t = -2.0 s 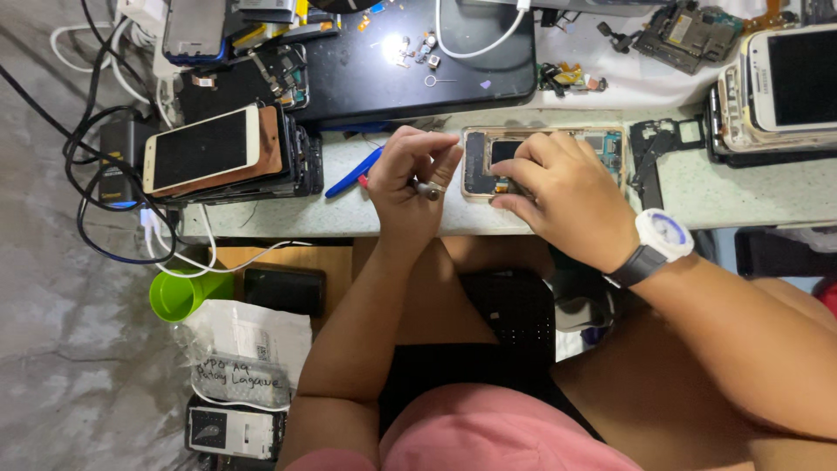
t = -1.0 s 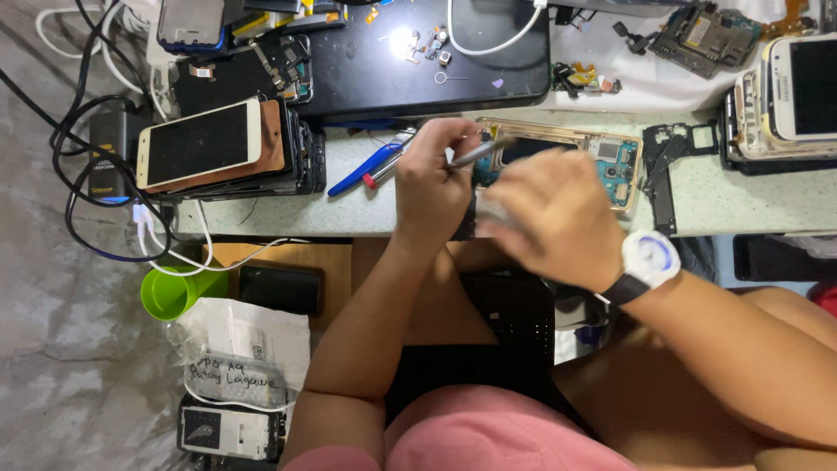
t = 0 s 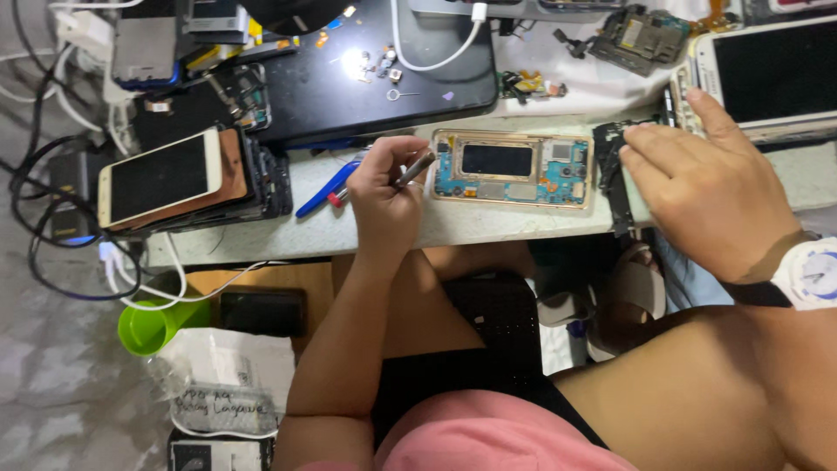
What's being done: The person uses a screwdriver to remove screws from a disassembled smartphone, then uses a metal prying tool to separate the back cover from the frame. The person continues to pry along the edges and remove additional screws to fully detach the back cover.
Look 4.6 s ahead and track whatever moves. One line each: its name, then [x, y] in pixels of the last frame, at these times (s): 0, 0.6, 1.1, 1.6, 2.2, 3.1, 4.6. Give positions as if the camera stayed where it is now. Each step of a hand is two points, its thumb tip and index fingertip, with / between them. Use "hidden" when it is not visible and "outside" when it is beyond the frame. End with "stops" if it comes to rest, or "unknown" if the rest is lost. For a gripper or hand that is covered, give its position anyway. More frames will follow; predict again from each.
red-capped screwdriver: [345, 194] [345, 194] [345, 194] [345, 194] [345, 194] hidden [365, 158]
silver metal prying tool: [412, 171] [414, 173] [402, 180] [401, 179] [472, 148] [479, 130] [479, 130]
left hand: [418, 163]/[421, 141] [428, 158]/[424, 148] [425, 156]/[419, 146] [424, 155]/[416, 146] [478, 161]/[459, 146] [381, 160]/[400, 143] [347, 183]/[366, 158]
right hand: [651, 172]/[631, 153] [634, 160]/[615, 129] [558, 219]/[556, 113] [557, 219]/[556, 106] [554, 217]/[544, 128] [572, 195]/[559, 187] [562, 196]/[539, 184]

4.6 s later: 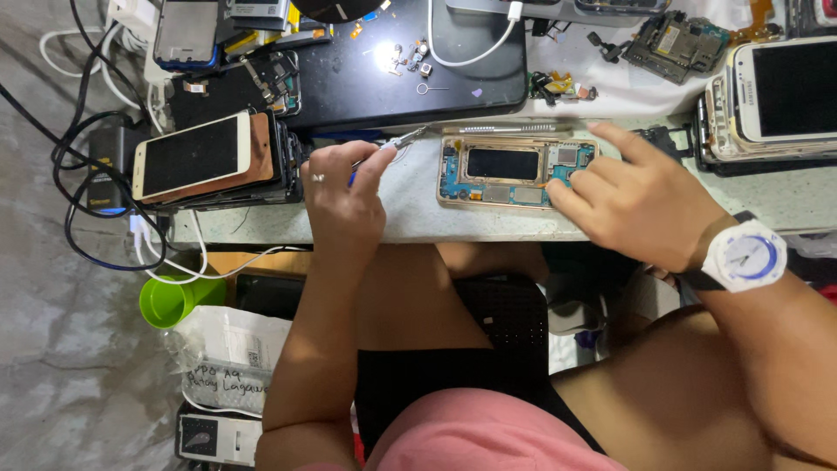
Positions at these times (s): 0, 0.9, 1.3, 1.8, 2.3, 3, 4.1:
red-capped screwdriver: [390, 147] [364, 167] [373, 135] [412, 127] [430, 125] [430, 106] [439, 113]
left hand: [369, 171]/[390, 147] [374, 164]/[356, 150] [384, 125]/[342, 103] [424, 123]/[401, 105] [443, 115]/[430, 97] [431, 98]/[430, 79] [437, 106]/[437, 87]
right hand: [586, 201]/[563, 186] [533, 164]/[540, 138] [547, 224]/[545, 144] [554, 230]/[553, 160] stops

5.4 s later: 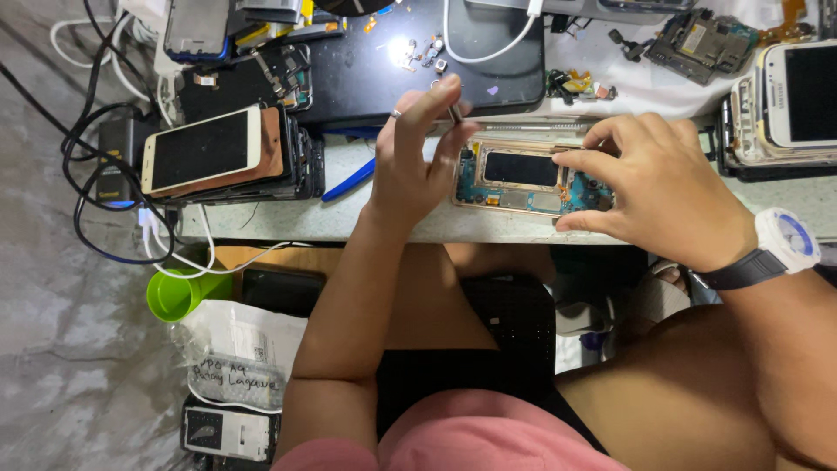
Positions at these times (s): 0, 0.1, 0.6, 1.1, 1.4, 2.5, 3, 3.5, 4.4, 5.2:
red-capped screwdriver: [455, 115] [461, 122] [372, 134] [402, 158] [402, 150] [430, 148] [442, 129] [446, 130] [459, 142] [448, 139]
left hand: [475, 127]/[452, 85] [468, 133]/[453, 100] [380, 124]/[327, 91] [413, 146]/[381, 100] [411, 143]/[375, 102] [439, 153]/[414, 118] [471, 143]/[443, 91] [461, 141]/[442, 102] [467, 151]/[458, 116] [477, 142]/[449, 102]
right hand: [565, 231]/[560, 161] [564, 231]/[561, 160] [586, 226]/[578, 153] [595, 222]/[593, 136] [595, 221]/[593, 138] [598, 221]/[592, 161] stops

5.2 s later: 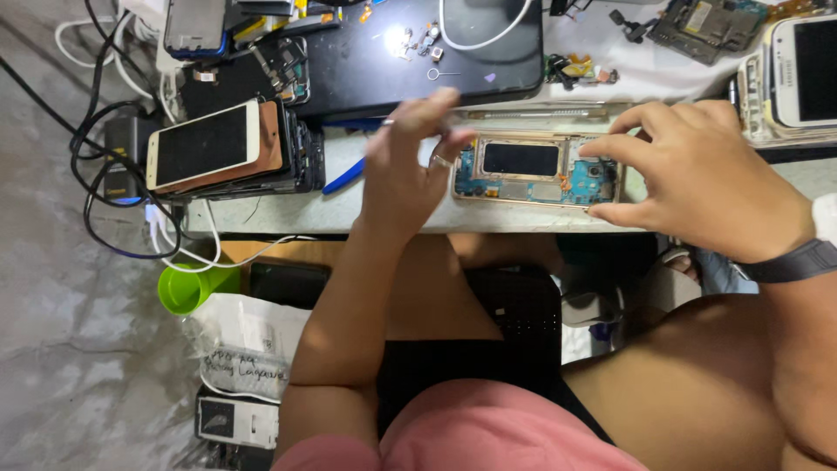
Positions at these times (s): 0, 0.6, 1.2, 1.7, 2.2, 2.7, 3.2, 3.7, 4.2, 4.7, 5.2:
red-capped screwdriver: [446, 132] [435, 119] [445, 123] [449, 128] [447, 126] [439, 121] [447, 121] [417, 116] [482, 130] [484, 133] [410, 143]
left hand: [477, 135]/[445, 94] [457, 137]/[417, 91] [454, 138]/[444, 85] [452, 141]/[446, 94] [458, 138]/[449, 89] [461, 127]/[435, 74] [463, 134]/[442, 80] [436, 115]/[371, 76] [491, 128]/[421, 85] [503, 137]/[439, 94] [425, 151]/[380, 108]
right hand: [600, 214]/[591, 154] [602, 215]/[592, 156] [600, 215]/[592, 153] [597, 219]/[591, 156] [596, 215]/[588, 154] [597, 215]/[589, 154] [594, 211]/[586, 153] [592, 217]/[585, 151] [558, 190]/[560, 171] [556, 180]/[549, 161] [537, 210]/[527, 179]

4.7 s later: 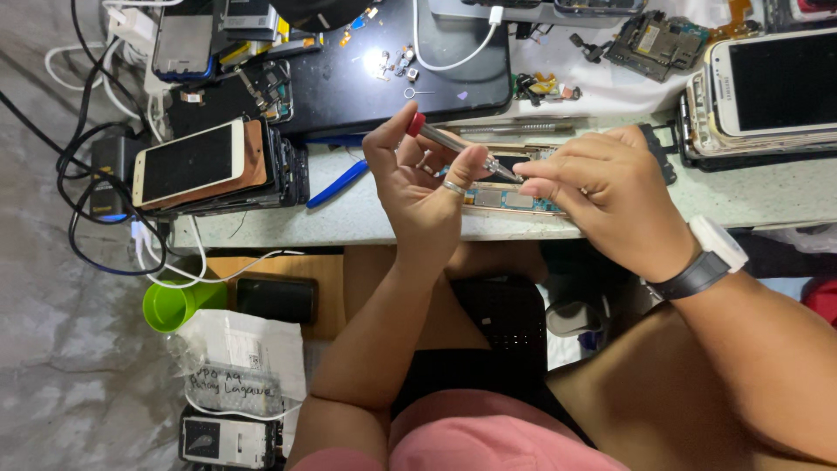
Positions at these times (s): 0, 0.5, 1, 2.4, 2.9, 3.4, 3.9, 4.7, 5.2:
red-capped screwdriver: [460, 148] [391, 158] [409, 158] [422, 151] [427, 153] [420, 153] [415, 148] [417, 147] [409, 151]
left hand: [479, 151]/[416, 112] [405, 166]/[360, 126] [419, 163]/[385, 125] [446, 151]/[418, 111] [445, 156]/[426, 125] [439, 154]/[415, 115] [440, 154]/[407, 115] [433, 157]/[403, 113] [422, 150]/[351, 113]
right hand: [530, 190]/[523, 173] [515, 219]/[503, 190] [514, 219]/[505, 194] [514, 218]/[507, 193] [515, 220]/[508, 193] [515, 215]/[506, 189] [516, 215]/[507, 188] [516, 212]/[511, 187] [507, 202]/[513, 181]

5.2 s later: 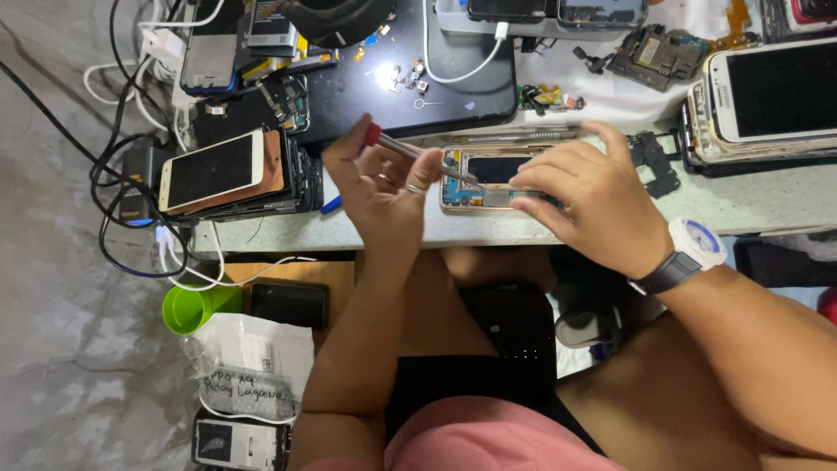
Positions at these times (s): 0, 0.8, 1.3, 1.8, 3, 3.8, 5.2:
red-capped screwdriver: [421, 158] [447, 153] [458, 160] [463, 186] [461, 180] [418, 166] [438, 183]
left hand: [433, 157]/[366, 122] [454, 152]/[387, 121] [470, 167]/[408, 128] [470, 188]/[427, 141] [468, 184]/[429, 138] [431, 172]/[378, 138] [447, 190]/[389, 161]
right hand: [515, 207]/[521, 187] [532, 198]/[535, 195] [541, 187]/[540, 176] outside outside [641, 199]/[671, 129] [582, 225]/[593, 122]

